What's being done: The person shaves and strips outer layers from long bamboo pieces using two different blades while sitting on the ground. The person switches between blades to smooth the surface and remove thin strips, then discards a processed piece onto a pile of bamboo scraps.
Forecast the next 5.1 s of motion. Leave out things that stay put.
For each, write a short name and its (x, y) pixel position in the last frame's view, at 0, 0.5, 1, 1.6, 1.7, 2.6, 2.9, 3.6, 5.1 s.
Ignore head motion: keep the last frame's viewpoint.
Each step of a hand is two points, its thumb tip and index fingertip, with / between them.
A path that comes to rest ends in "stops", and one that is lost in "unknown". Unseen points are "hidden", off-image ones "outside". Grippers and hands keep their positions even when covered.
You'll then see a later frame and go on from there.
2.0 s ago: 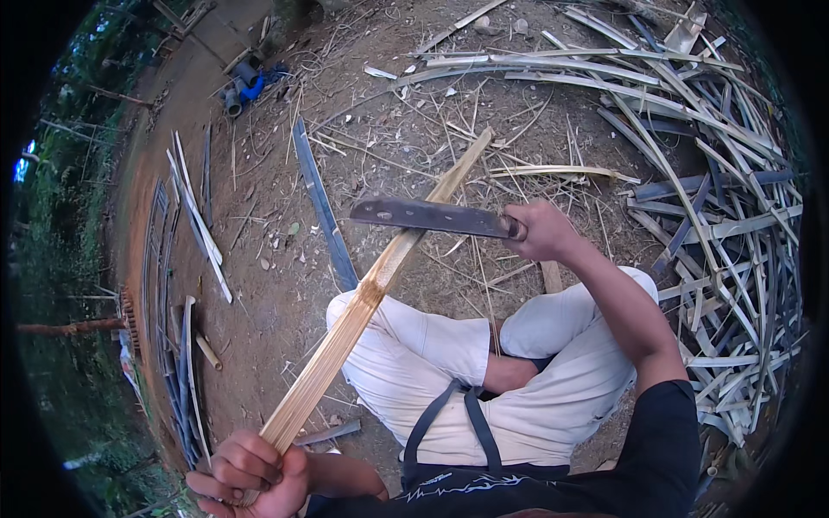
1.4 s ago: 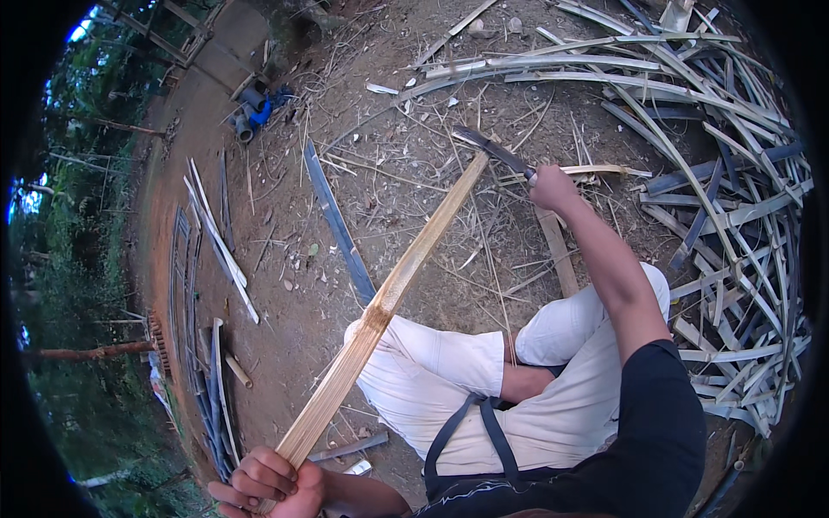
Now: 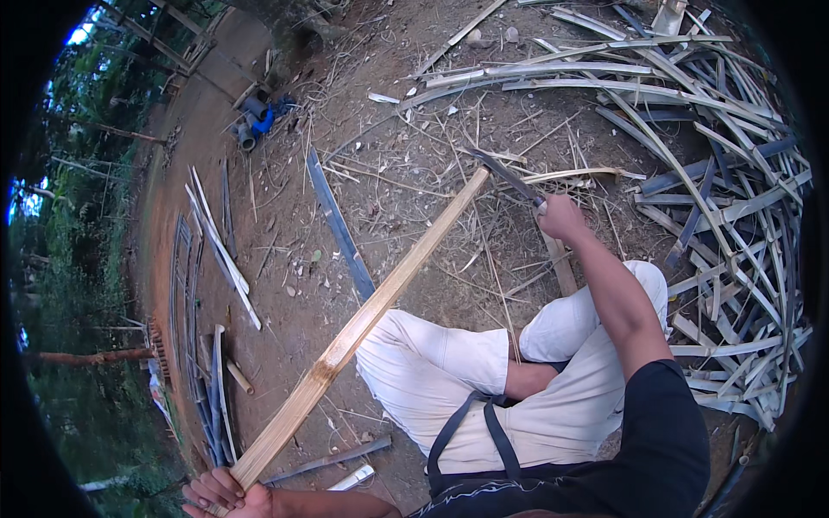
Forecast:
long bamboo strip, dark on one side and pale on the other: (350, 337) (344, 345) (342, 336) (348, 327) (348, 329) (349, 327) (351, 324) (349, 327) (252, 399)
cleaver with holes in the blade and wooden handle: (518, 185) (466, 217) (461, 201) (481, 197) (471, 205) (485, 188) (504, 179) (482, 199) (532, 214)
left hand: (183, 503)/(205, 504) (209, 483)/(232, 482) (211, 461)/(231, 463) (209, 470)/(229, 472) (213, 481)/(234, 481) (205, 479)/(226, 482) (207, 470)/(226, 475) (223, 448)/(238, 453) (112, 487)/(131, 491)
right hand: (542, 215)/(547, 207) (504, 238)/(509, 227) (506, 213)/(505, 204) (525, 216)/(527, 207) (516, 225)/(517, 216) (516, 214)/(520, 209) (533, 206)/(534, 199) (520, 223)/(524, 213) (511, 250)/(520, 201)

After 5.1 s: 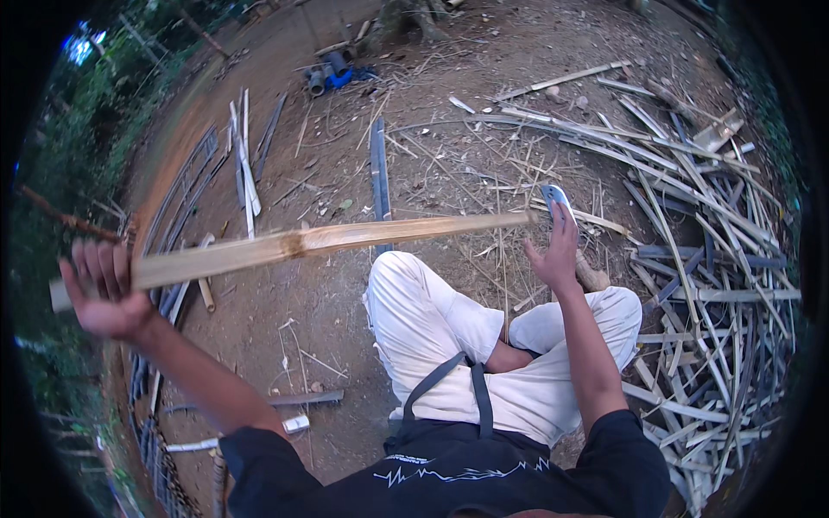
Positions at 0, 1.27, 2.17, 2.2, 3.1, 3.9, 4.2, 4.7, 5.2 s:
long bamboo strip, dark on one side and pale on the other: (301, 242) (386, 156) (330, 298) (331, 294) (352, 254) (407, 278) (427, 304) stops
cleaver with holes in the blade and wooden handle: (562, 215) (563, 223) (563, 223) (570, 220) (563, 204) (562, 215) (518, 257) (446, 277) (419, 277)
left hand: (64, 260)/(82, 280) (418, 193)/(445, 218) (134, 347)/(164, 345) (132, 347)/(163, 344) (134, 300)/(174, 293) (302, 354)/(320, 320) (371, 366)/(419, 378) (443, 256)/(462, 256) (408, 256)/(431, 244)
right hand: (533, 240)/(555, 205) (461, 278)/(470, 252) (544, 247)/(556, 233) (563, 241)/(574, 233) (564, 236)/(576, 241) (554, 280)/(558, 271) (517, 325)/(526, 307) (471, 357)/(488, 322) (479, 350)/(496, 320)

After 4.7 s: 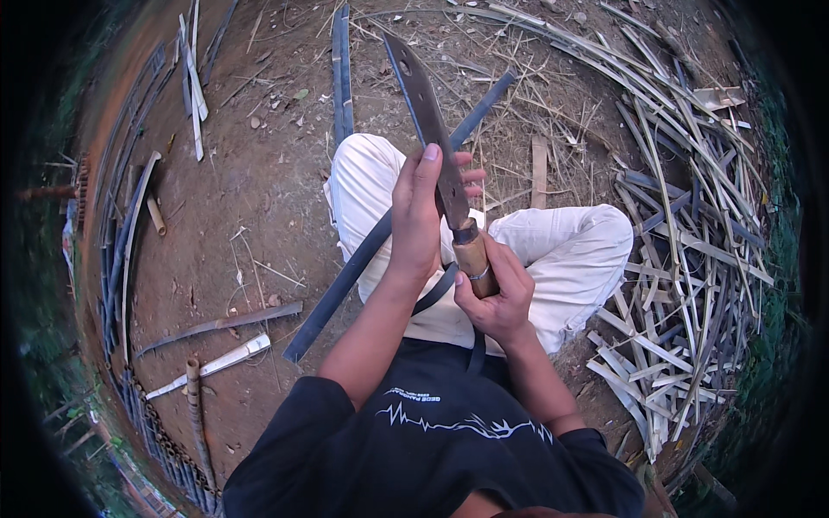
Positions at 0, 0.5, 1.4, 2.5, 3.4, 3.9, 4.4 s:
cleaver with holes in the blade and wooden handle: (443, 166) (406, 163) (389, 160) (373, 167) (376, 150) (515, 58) (483, 73)
left hand: (430, 143)/(451, 148) (386, 141)/(413, 130) (357, 128)/(383, 115) (324, 133)/(344, 118) (321, 108)/(352, 84) (511, 222)/(485, 228) (496, 229)/(495, 245)
right hand: (458, 273)/(480, 231) (468, 264)/(491, 229) (452, 251)/(479, 211) (493, 260)/(486, 244) (483, 258)/(494, 213) (489, 205)/(530, 177) (509, 207)/(538, 180)

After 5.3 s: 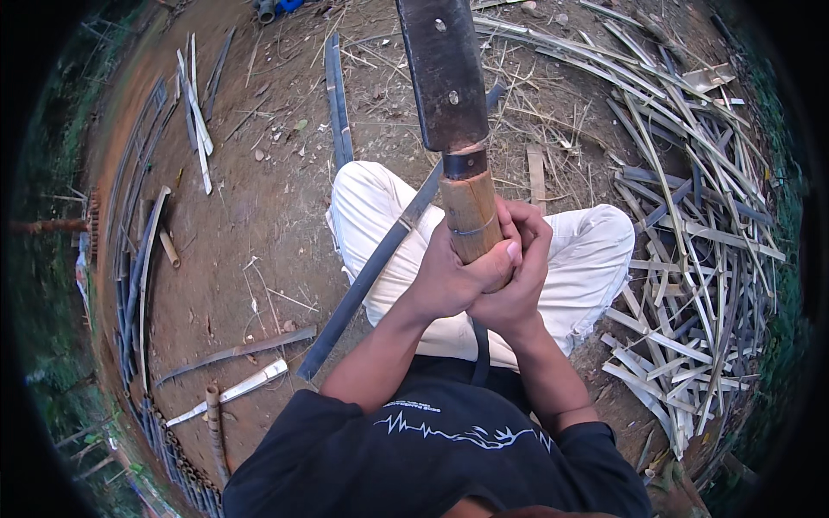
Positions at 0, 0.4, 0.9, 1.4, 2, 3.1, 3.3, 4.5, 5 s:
long bamboo strip, dark on one side and pale on the other: (402, 227) (402, 227) (402, 227) (410, 222) (449, 235) (442, 227) (441, 225) (437, 220) (445, 221)
cleaver with holes in the blade and wooden handle: (453, 110) (527, 127) (583, 177) (458, 199) (435, 282) (458, 269) (491, 200) (480, 192) (481, 208)
left hand: (518, 250)/(512, 223) (532, 271)/(529, 234) (547, 292)/(527, 242) (355, 314)/(329, 321) (414, 343)/(414, 367) (401, 334)/(401, 358) (400, 330)/(403, 354) (389, 329)/(412, 339) (406, 332)/(423, 345)
right hand: (459, 259)/(533, 190) (467, 282)/(538, 194) (542, 221)/(540, 208) (494, 272)/(495, 233) (492, 306)/(469, 280) (526, 292)/(499, 263) (539, 251)/(523, 211) (536, 240)/(517, 203) (548, 250)/(519, 212)

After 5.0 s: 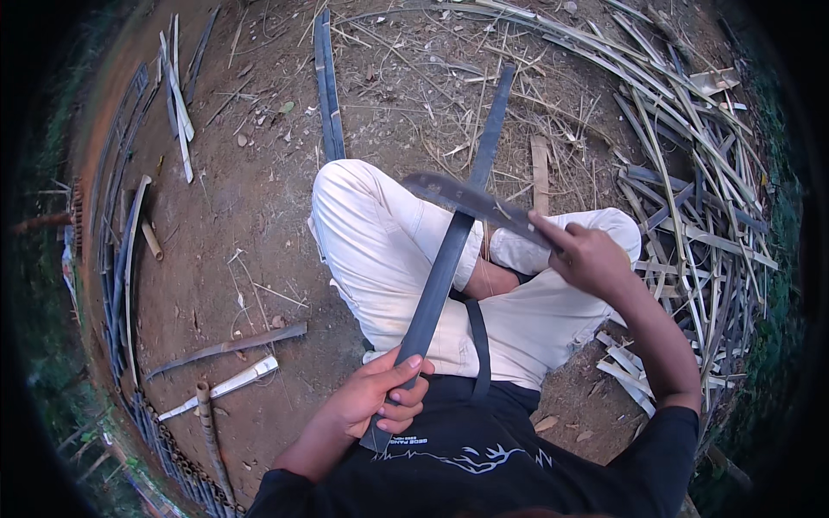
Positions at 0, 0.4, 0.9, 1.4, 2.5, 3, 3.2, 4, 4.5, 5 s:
long bamboo strip, dark on one side and pale on the other: (457, 233) (454, 235) (448, 222) (447, 213) (424, 214) (422, 201) (416, 202) (419, 203) (426, 199) (447, 207)
cleaver with holes in the blade and wooden handle: (490, 210) (465, 279) (492, 180) (524, 117) (510, 107) (531, 77) (518, 84) (517, 80) (508, 94) (442, 259)
left hand: (412, 351)/(431, 364) (413, 357)/(425, 369) (386, 346)/(408, 360) (376, 342)/(397, 357) (346, 364)/(360, 383) (344, 337)/(355, 358) (341, 334)/(350, 358) (342, 331)/(338, 360) (350, 334)/(359, 358) (396, 338)/(395, 358)
right hand: (558, 257)/(531, 217) (534, 292)/(503, 261) (545, 228)/(530, 187) (557, 161)/(547, 129) (549, 140)/(536, 115) (557, 107)/(547, 89) (552, 108)/(542, 91) (548, 107)/(540, 93) (539, 121)/(527, 99) (497, 280)/(478, 239)

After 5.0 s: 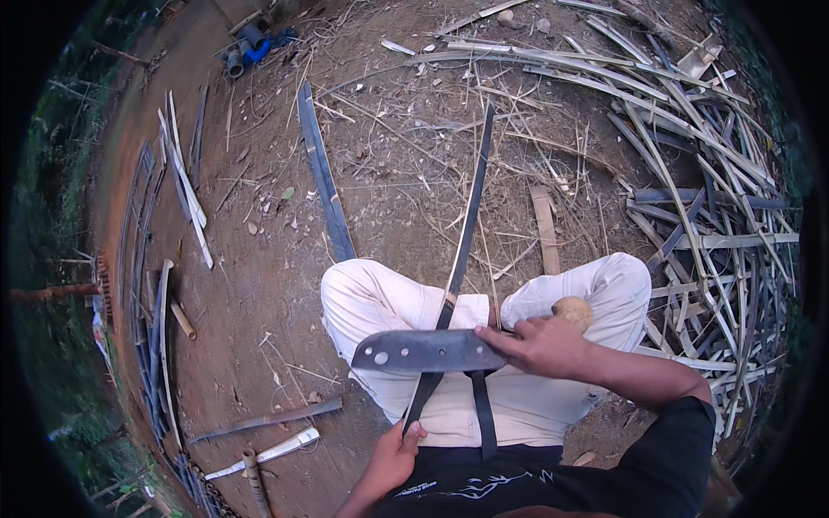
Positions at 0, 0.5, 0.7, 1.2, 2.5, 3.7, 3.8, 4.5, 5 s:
long bamboo strip, dark on one side and pale on the other: (452, 293) (452, 289) (448, 288) (446, 286) (439, 289) (429, 284) (428, 285) (422, 283) (441, 270)
cleaver with holes in the blade and wooden handle: (451, 351) (499, 203) (473, 237) (494, 165) (485, 151) (481, 205) (479, 202) (497, 126) (546, 138)
left hand: (417, 424)/(420, 438) (416, 420)/(415, 432) (409, 423)/(410, 438) (406, 430)/(405, 448) (393, 429)/(393, 436) (380, 438)/(370, 436) (377, 437)/(367, 435) (367, 434)/(356, 431) (386, 421)/(373, 426)
right hand: (507, 361)/(482, 329) (543, 231)/(521, 201) (531, 235)/(503, 212) (539, 177)/(518, 159) (528, 175)/(512, 151) (539, 199)/(516, 178) (536, 198)/(513, 178) (540, 139)/(530, 125) (561, 173)/(561, 152)

